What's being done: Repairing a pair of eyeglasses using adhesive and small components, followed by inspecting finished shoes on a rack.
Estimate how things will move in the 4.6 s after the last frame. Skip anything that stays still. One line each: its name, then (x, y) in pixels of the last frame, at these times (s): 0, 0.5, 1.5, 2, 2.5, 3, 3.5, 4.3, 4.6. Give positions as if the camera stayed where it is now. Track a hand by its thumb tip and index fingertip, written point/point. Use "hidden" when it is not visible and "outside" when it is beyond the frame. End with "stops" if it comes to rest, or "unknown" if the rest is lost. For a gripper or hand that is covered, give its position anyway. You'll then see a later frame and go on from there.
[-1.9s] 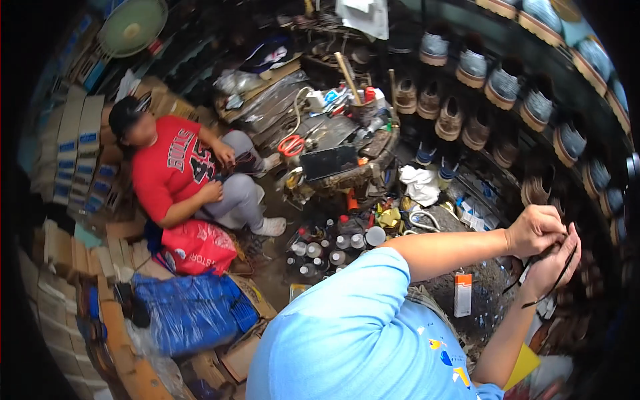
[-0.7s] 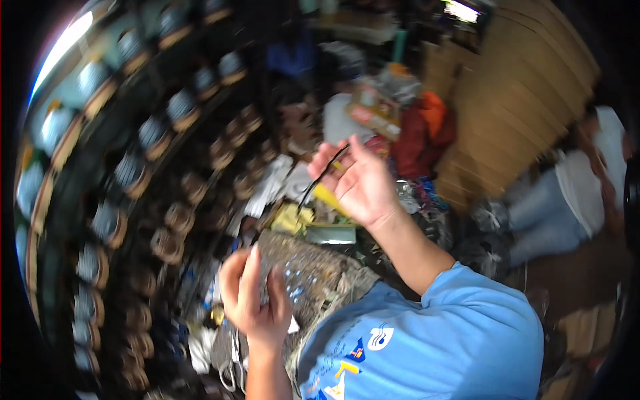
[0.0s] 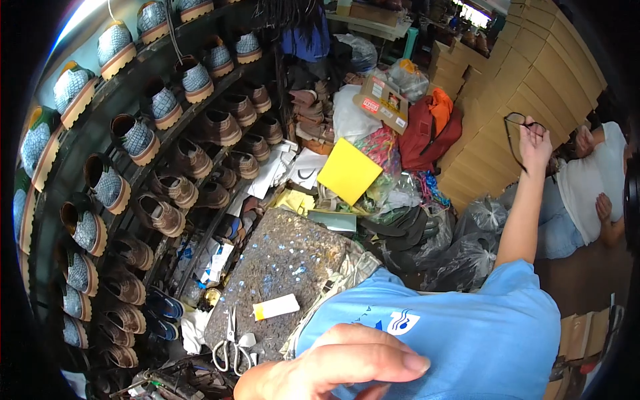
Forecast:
black-framed eyeglasses: (520, 130) (324, 204) (292, 246) (288, 262) (281, 263) (284, 258) (287, 259) stops
left hand: (384, 359)/outside (322, 226)/(311, 206) (294, 253)/(287, 244) (288, 271)/(280, 242) (282, 272)/(277, 255) (285, 268)/(280, 258) (285, 271)/(282, 261) stops
right hand: (546, 132)/(537, 127) (343, 183)/(328, 188) (315, 232)/(305, 227) (310, 235)/(306, 234) (303, 239)/(303, 241) (304, 249)/(296, 245) (303, 254)/(297, 250) stops

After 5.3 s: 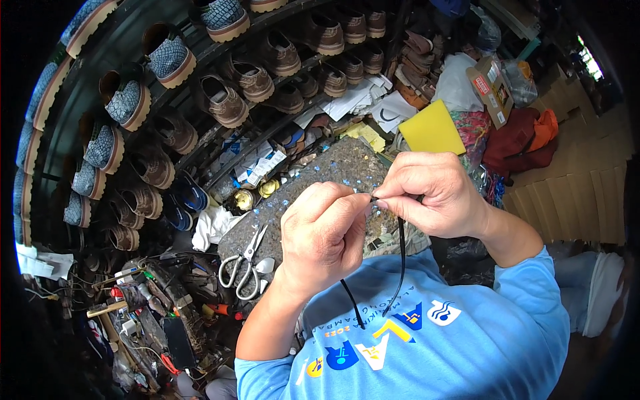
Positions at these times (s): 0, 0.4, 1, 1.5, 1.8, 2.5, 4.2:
black-framed eyeglasses: (371, 199) (370, 196) (367, 194) (374, 193) (379, 192) (386, 193) hidden
left hand: (361, 205)/(367, 203) (361, 202)/(363, 196) (355, 202)/(357, 194) (361, 200)/(363, 196) (365, 199)/(367, 195) (370, 199)/(375, 198) (370, 253)/(371, 244)
right hand: (388, 202)/(385, 197) (387, 199)/(385, 194) (387, 194)/(386, 189) (392, 194)/(389, 191) (395, 193)/(392, 187) (399, 195)/(396, 189) unknown

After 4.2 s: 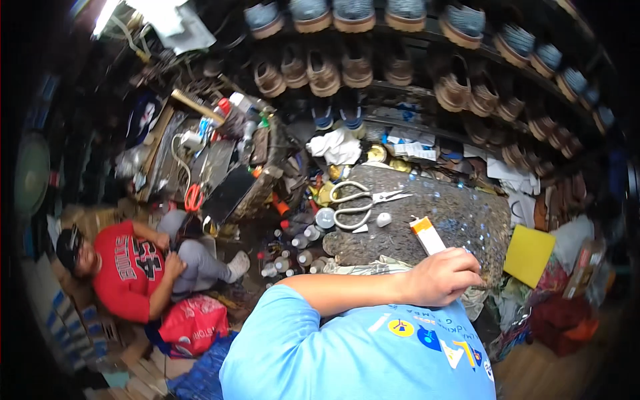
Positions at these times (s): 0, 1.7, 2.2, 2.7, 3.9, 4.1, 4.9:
left hand: (463, 286)/(476, 280) (461, 284)/(472, 279) (456, 282)/(470, 278) (441, 272)/(463, 267) (436, 243)/(455, 235) (428, 240)/(445, 232) (413, 240)/(430, 226)

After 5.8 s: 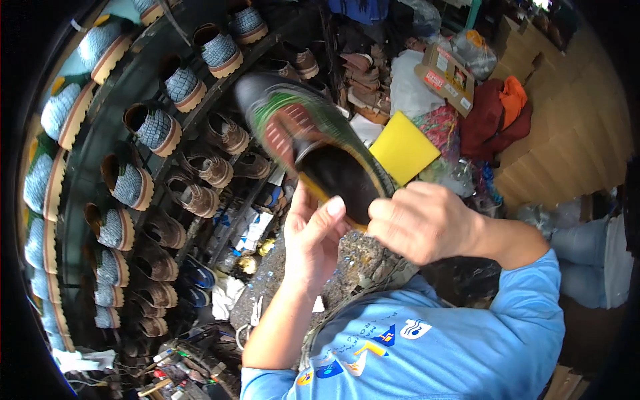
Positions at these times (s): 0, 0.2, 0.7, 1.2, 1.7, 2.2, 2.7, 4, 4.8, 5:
green, black and blue brogue shoe: (312, 148) (296, 189) (282, 208) (290, 205) (337, 119) (291, 12) (290, 3) (285, 13) stops
green, black and blue brogue shoe: (247, 22) (247, 22) (247, 22) (247, 22) (247, 22) (247, 22) (247, 22) (321, 143) (293, 171) (293, 172)
left hand: (326, 202)/(320, 169) (292, 257)/(312, 212) (292, 277)/(308, 214) (310, 263)/(316, 210) (324, 224)/(308, 173) (310, 324)/(277, 286) (306, 346)/(274, 316) (345, 248)/(280, 201) (357, 253)/(275, 213) (357, 261)/(272, 218)
right hand: (385, 233)/(379, 223) (359, 295)/(343, 290) (390, 278)/(384, 276) (373, 284)/(365, 283) (366, 191)/(388, 174) (298, 31)/(307, 7) (288, 15)/outside (356, 226)/(379, 196) (351, 246)/(371, 214) (354, 250)/(373, 216)

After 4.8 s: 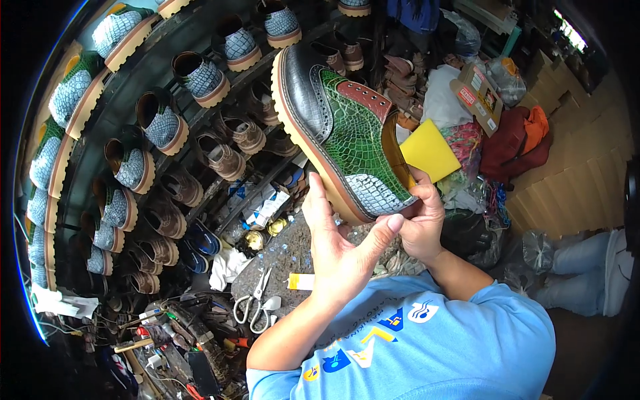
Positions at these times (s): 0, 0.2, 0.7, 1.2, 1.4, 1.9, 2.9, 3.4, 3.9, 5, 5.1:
green, black and blue brogue shoe: (345, 138) (346, 138) (325, 175) (324, 187) (324, 186) (316, 179) (288, 186) (279, 186) (280, 176) (311, 14) (305, 13)
left hand: (394, 222)/(315, 176) (394, 228)/(314, 178) (299, 201)/(311, 174) (306, 205)/(312, 184) (308, 204)/(314, 184) (323, 215)/(311, 188) (277, 209)/(317, 170) (295, 203)/(329, 177) (305, 185)/(329, 166) (317, 296)/(301, 266) (322, 296)/(311, 267)
right hand: (380, 221)/(404, 194) (383, 225)/(406, 195) (380, 265)/(398, 228) (390, 264)/(362, 191) (395, 266)/(362, 192) (399, 264)/(369, 202) (334, 280)/(331, 274) (322, 281)/(315, 272) (333, 260)/(333, 244) (322, 22)/outside (330, 40)/(340, 28)

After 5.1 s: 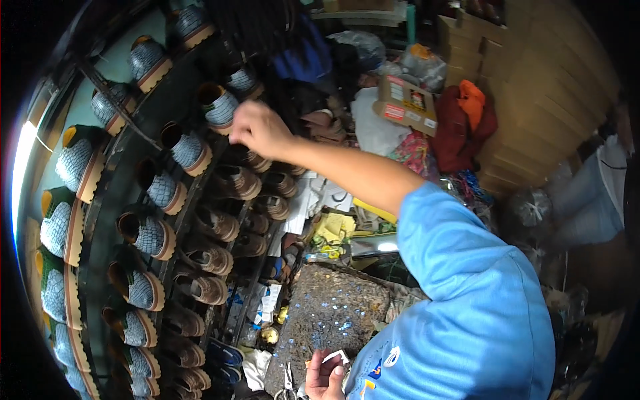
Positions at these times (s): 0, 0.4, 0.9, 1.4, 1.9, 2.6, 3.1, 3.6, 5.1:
left hand: (341, 370)/(322, 351) (369, 397)/(382, 371) outside/(387, 384) outside/(390, 373) (394, 382)/(398, 351) outside outside/(293, 399) outside outside
right hand: (237, 142)/(239, 126) (441, 312)/(432, 303) (620, 171)/(623, 166) (620, 167)/(621, 161) (423, 327)/(423, 326) (391, 290)/(382, 306) (422, 281)/(416, 285) (353, 324)/(351, 317) (351, 263)/(349, 262)

